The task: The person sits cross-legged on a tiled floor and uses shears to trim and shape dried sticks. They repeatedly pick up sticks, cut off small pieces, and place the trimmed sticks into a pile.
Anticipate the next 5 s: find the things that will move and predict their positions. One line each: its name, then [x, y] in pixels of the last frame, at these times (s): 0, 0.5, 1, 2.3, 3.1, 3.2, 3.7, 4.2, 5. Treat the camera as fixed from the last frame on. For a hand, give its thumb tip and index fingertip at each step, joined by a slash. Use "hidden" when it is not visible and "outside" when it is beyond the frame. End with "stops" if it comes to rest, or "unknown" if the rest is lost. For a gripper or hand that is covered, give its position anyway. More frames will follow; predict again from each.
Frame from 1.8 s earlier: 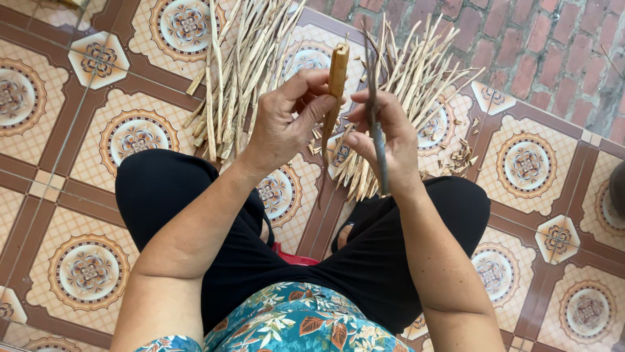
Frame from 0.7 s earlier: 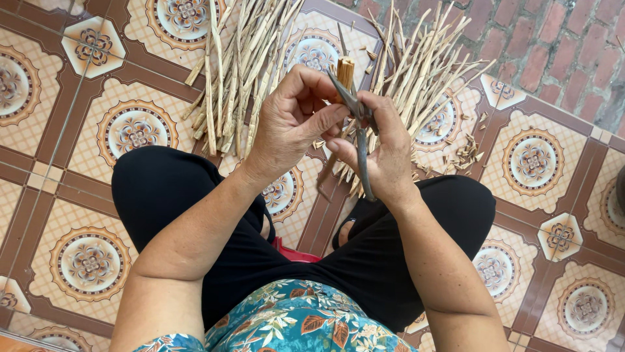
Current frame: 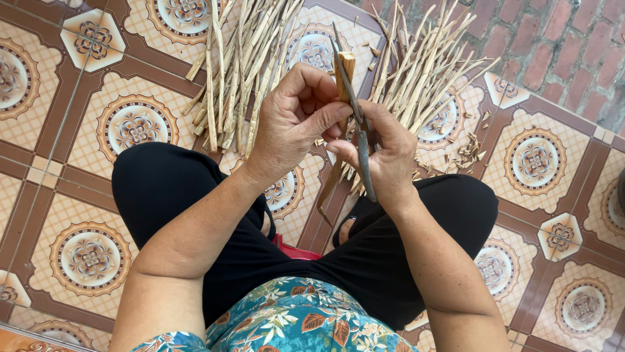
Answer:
large metal shears: [359, 119] [369, 111] [557, 91] [512, 53] [392, 93] [387, 94] [373, 92] [370, 94] [372, 101]
dried tan stick: [342, 122] [331, 127] [428, 79] hidden hidden hidden hidden hidden hidden
dried tan stick: hidden hidden hidden [245, 47] [344, 85] [347, 86] [352, 85] [355, 114] [355, 119]
left hand: [344, 110]/[333, 96] [340, 93]/[329, 74] [419, 113]/[431, 109] [256, 74]/[245, 65] [356, 71]/[345, 65] [355, 73]/[340, 68] [352, 81]/[344, 75] [352, 84]/[346, 81] [351, 84]/[352, 81]
right hand: [327, 145]/[349, 107] [349, 129]/[351, 105] [588, 102]/[543, 82] [518, 66]/[491, 67] [361, 111]/[378, 78] [354, 116]/[373, 78] [341, 121]/[375, 76] [334, 126]/[374, 76] [338, 134]/[371, 86]

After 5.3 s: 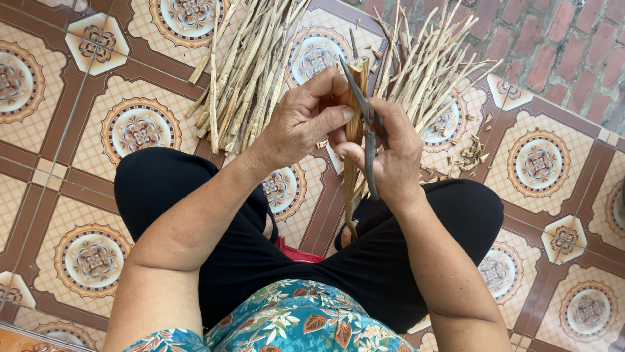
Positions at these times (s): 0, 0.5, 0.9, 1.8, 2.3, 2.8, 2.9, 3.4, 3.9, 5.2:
large metal shears: [368, 119] [380, 122] [549, 106] [181, 147] [188, 129] [400, 58] [400, 57] [408, 44] [382, 102] [365, 110]
dried tan stick: [353, 142] [337, 132] [402, 95] hidden hidden hidden hidden hidden hidden hidden
dried tan stick: [213, 86] [213, 86] [213, 86] [213, 86] [213, 86] [213, 86] [213, 86] [269, 42] [315, 89] [315, 81]
left hand: [349, 109]/[349, 107] [333, 86]/[331, 86] [397, 133]/[395, 132] [465, 238]/[440, 247] [434, 189]/[428, 192] [228, 105]/[213, 96] [217, 118]/[209, 114] [263, 22]/[269, 20] [337, 82]/[339, 53] [329, 102]/[304, 85]
right hand: [332, 149]/[367, 103] [356, 133]/[369, 108] [576, 109]/[543, 85] [162, 161]/[162, 174] [184, 149]/[174, 156] [404, 58]/[381, 65] [405, 60]/[383, 67] [401, 54]/[383, 54] [350, 124]/[364, 91] [328, 144]/[363, 94]

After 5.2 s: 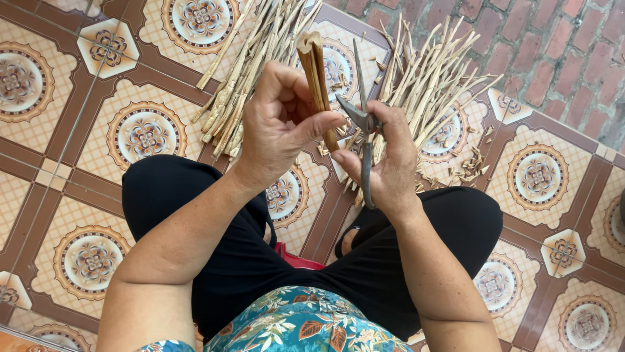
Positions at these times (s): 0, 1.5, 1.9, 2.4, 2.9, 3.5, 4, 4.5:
large metal shears: [368, 123] [362, 129] [365, 124] [568, 116] [552, 127] [533, 94] [528, 82] [503, 91]
dried tan stick: [320, 96] [342, 147] [336, 145] [425, 96] [371, 110] hidden hidden hidden
dried tan stick: [224, 46] [224, 46] [224, 46] [224, 46] [224, 46] [224, 46] [219, 35] [240, 3]
left hand: [334, 116]/[309, 98] [343, 124]/[335, 121] [340, 118]/[334, 115] [408, 102]/[413, 95] [349, 146]/[355, 140] [215, 86]/[211, 76] [214, 85]/[215, 85] [232, 13]/[233, 5]
right hand: [331, 155]/[366, 107] [329, 156]/[356, 115] [338, 143]/[353, 122] [594, 122]/[570, 101] [589, 139]/[564, 122] [554, 108]/[523, 104] [539, 93]/[508, 94] [465, 97]/[473, 84]

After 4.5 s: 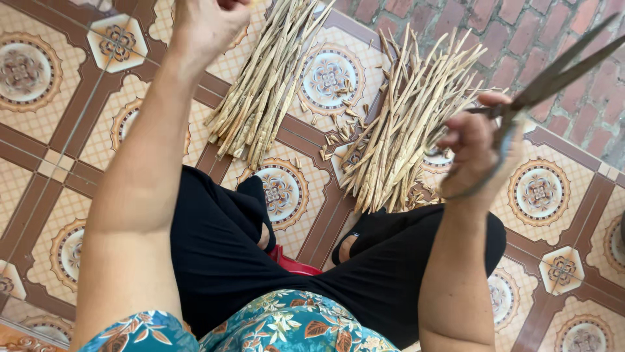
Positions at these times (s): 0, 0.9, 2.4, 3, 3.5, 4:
large metal shears: [512, 110] [398, 119] [372, 129] [367, 130] [366, 134] [377, 128]
dried tan stick: [249, 4] [369, 158] [360, 160] [358, 161] [353, 163] [351, 163]
left hand: [241, 12]/[242, 5] [368, 134]/[371, 110] [346, 111]/[338, 108] [346, 109]/[342, 108] [346, 105]/[344, 104] [344, 106]/[338, 106]
right hand: [473, 113]/[482, 100] [356, 144]/[372, 116] [336, 156]/[376, 115] [333, 159]/[370, 121] [335, 157]/[362, 124] [350, 144]/[369, 125]

